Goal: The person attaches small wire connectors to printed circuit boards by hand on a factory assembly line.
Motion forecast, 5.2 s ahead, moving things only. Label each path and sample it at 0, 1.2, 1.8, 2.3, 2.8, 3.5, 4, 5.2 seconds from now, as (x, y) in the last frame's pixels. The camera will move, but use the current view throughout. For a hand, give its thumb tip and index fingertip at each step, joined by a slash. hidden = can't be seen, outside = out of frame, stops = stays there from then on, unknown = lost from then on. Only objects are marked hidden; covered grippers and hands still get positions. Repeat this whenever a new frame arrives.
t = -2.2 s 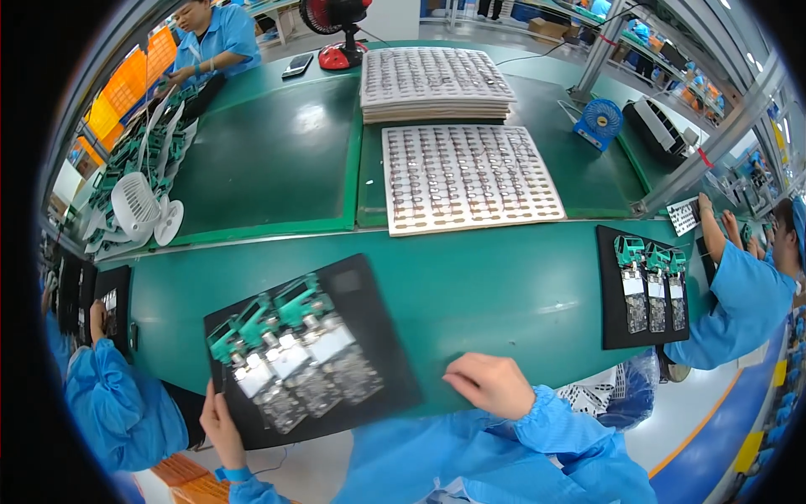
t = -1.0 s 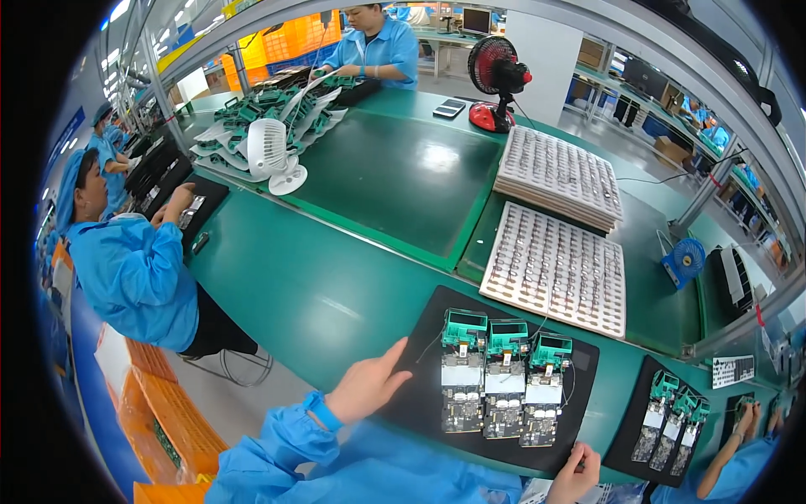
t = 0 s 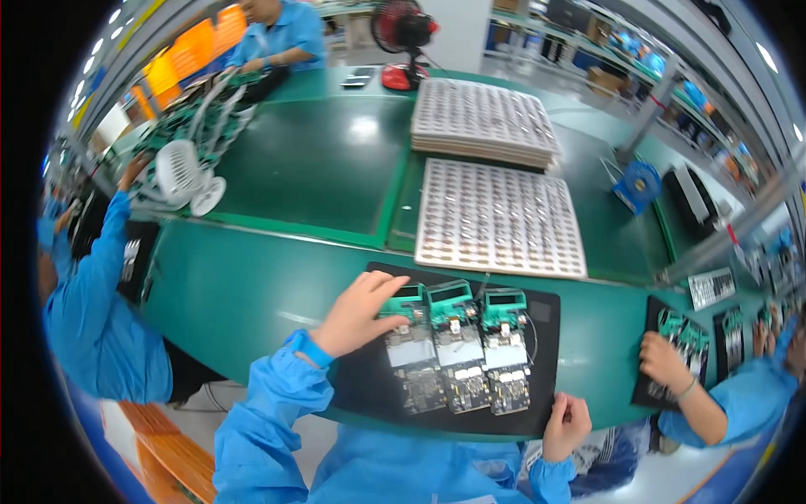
small wire connectors: hidden hidden hidden hidden hidden (576, 225) (528, 356) (522, 323)
left hand: (403, 323)/(406, 278) (457, 333)/(476, 296) (461, 344)/(486, 295) (455, 353)/(481, 317) (458, 358)/(486, 332) (459, 333)/(490, 308) (515, 357)/(527, 346) (512, 316)/(514, 313)
right hand: (560, 396)/(559, 399) (515, 333)/(515, 293) (566, 209)/(574, 207) (569, 214)/(571, 217) (576, 213)/(576, 213) (580, 223)/(575, 223) (530, 364)/(523, 356) (528, 345)/(528, 336)

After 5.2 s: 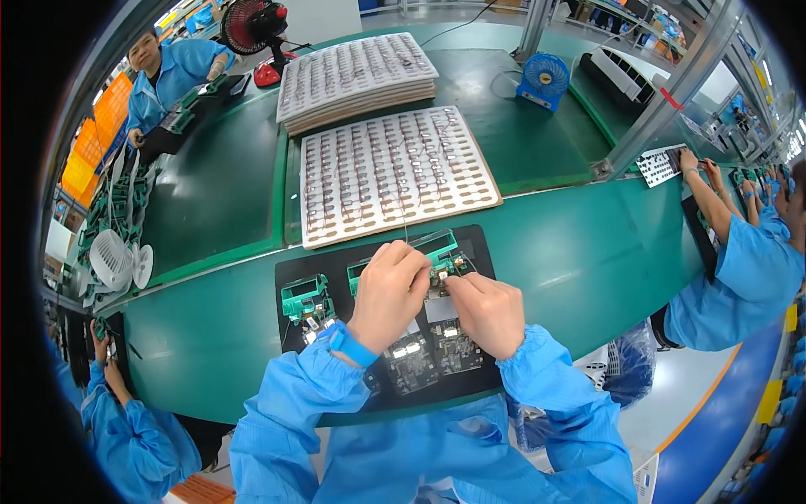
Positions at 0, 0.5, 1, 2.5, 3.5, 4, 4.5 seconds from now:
small wire connectors: (440, 273) (451, 277) (407, 322) (374, 304) (300, 315) (309, 319) hidden
left hand: (425, 270)/(424, 266) (409, 293)/(426, 258) (395, 330)/(402, 319) (354, 309)/(361, 292) (291, 309)/(290, 302) (302, 322)/(300, 308) (294, 327)/(297, 305)
right hand: (459, 294)/(453, 286) (462, 285)/(458, 276) (415, 329)/(407, 314) (388, 314)/(388, 311) (312, 328)/(320, 326) (318, 330)/(323, 325) (428, 277)/(437, 280)

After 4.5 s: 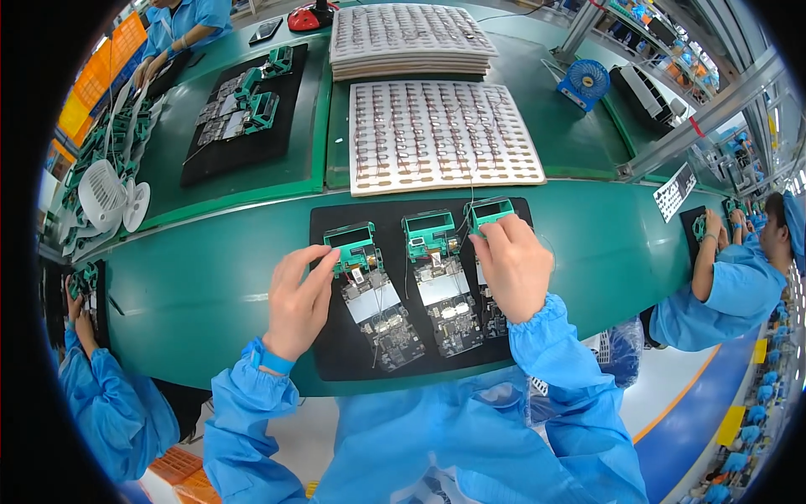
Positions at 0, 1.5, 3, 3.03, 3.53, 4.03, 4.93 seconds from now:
black tray with three circuit boards: (426, 290) (426, 290) (612, 260) (615, 257) (628, 248) stops
black tray with three circuit boards: (243, 113) (243, 113) (243, 113) (243, 113) (243, 113) (255, 121) (311, 315)
left hand: (324, 281)/(336, 255) (319, 260)/(321, 253) (557, 281)/(552, 246) (563, 280)/(559, 242) (320, 189)/(318, 164) (209, 174)/(192, 182) (367, 431)/(370, 419)
right hand: (478, 239)/(489, 243) (452, 224)/(457, 226) (618, 338)/(619, 339) (619, 336)/(620, 335) (526, 341)/(534, 317) (508, 328)/(510, 318) (392, 386)/(390, 392)

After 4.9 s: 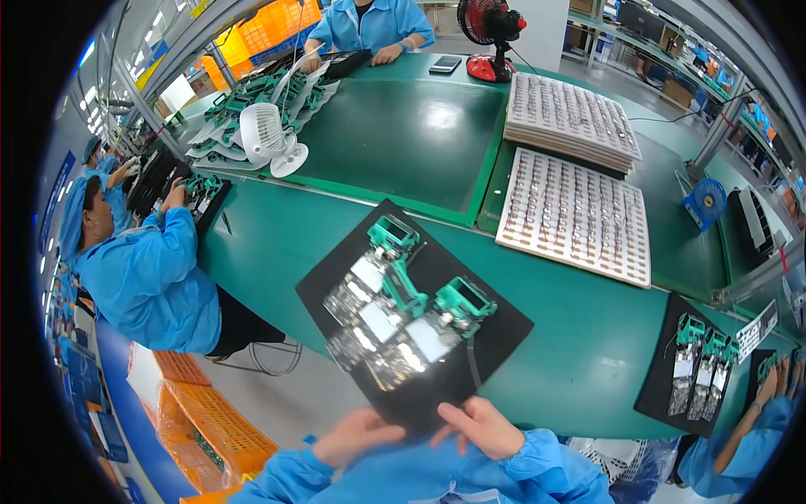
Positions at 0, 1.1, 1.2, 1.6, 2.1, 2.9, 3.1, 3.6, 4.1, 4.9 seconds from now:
black tray with three circuit boards: (411, 315) (528, 350) stops
small wire connectors: hidden hidden hidden hidden hidden (629, 247) (595, 307) (578, 327) (576, 338) (526, 322)
left hand: (397, 429)/(405, 423) (489, 309)/(511, 276) (484, 309)/(505, 279) (513, 312)/(545, 281) (532, 323)/(552, 283) (552, 315)/(567, 283) (575, 310)/(588, 282) (574, 314)/(581, 305) (554, 326)/(575, 310) (516, 316)/(524, 305)
right hand: (446, 401)/(438, 409) (519, 430)/(524, 406) (519, 429)/(523, 407) (528, 412)/(533, 392) (614, 254)/(622, 259) (634, 264)/(630, 261) (609, 313)/(605, 308) (579, 344)/(582, 338) (584, 345)/(580, 340) (531, 341)/(535, 337)

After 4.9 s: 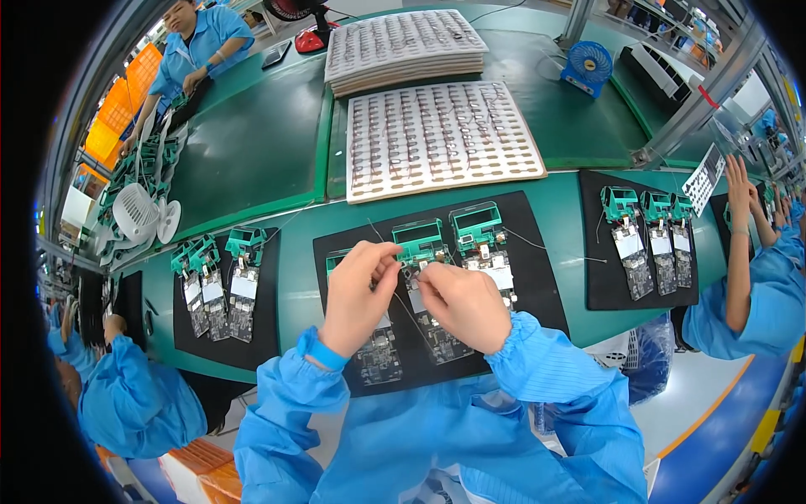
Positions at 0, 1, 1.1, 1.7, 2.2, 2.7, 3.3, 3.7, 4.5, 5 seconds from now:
black tray with three circuit boards: (224, 295) (224, 295) (224, 295) (224, 295) (224, 295) (224, 295) (224, 295) (224, 295) (224, 295) (253, 298)
small wire connectors: (411, 271) (394, 281) (380, 290) (343, 291) hidden hidden hidden hidden hidden hidden
left hand: (397, 270)/(399, 255) (380, 285)/(387, 265) (373, 293)/(377, 277) (334, 283)/(335, 274) (326, 310)/(339, 281) (324, 306)/(338, 278) (325, 297)/(330, 280) (327, 291)/(333, 280) (283, 323)/(274, 304) (186, 293)/(177, 294)
right hand: (427, 288)/(429, 282) (409, 303)/(404, 285) (393, 309)/(389, 291) (355, 304)/(354, 298) (425, 270)/(421, 261) (474, 234)/(478, 242) (413, 261)/(418, 263) (418, 252)/(418, 250) (480, 313)/(480, 312) (629, 351)/(631, 343)

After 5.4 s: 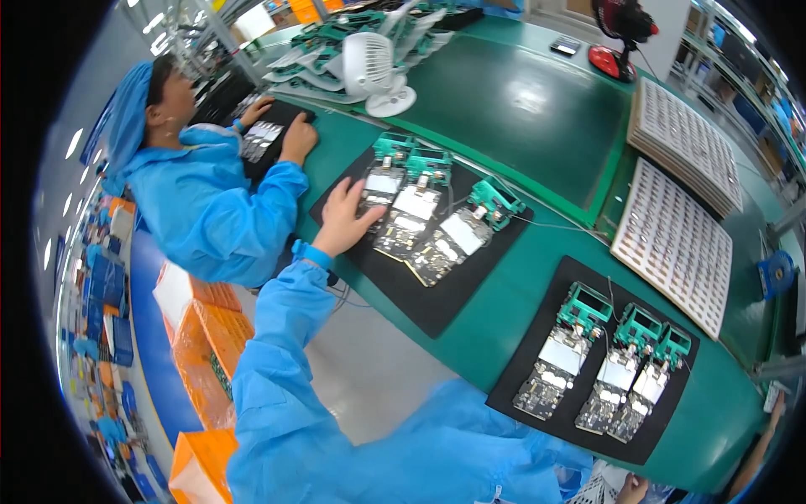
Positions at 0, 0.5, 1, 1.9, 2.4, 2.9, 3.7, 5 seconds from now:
black tray with three circuit boards: (597, 363) (597, 363) (593, 374) (586, 365) (633, 359) stops
black tray with three circuit boards: (422, 229) (436, 228) (440, 252) (457, 253) (454, 247) stops
small wire connectors: hidden hidden hidden hidden hidden hidden (637, 170) (622, 114)
left hand: (385, 211)/(364, 180) (369, 172)/(354, 163) (360, 180)/(364, 176) (391, 215)/(410, 188) (383, 205)/(400, 182) (441, 161)/(454, 150) stops
right hand: (632, 479)/(640, 478) (631, 473)/(644, 471) (610, 486)/(603, 487) (530, 422)/(520, 428) (603, 185)/(610, 189) (634, 166)/(649, 175) (632, 167)/(638, 173) (622, 118)/(623, 123)

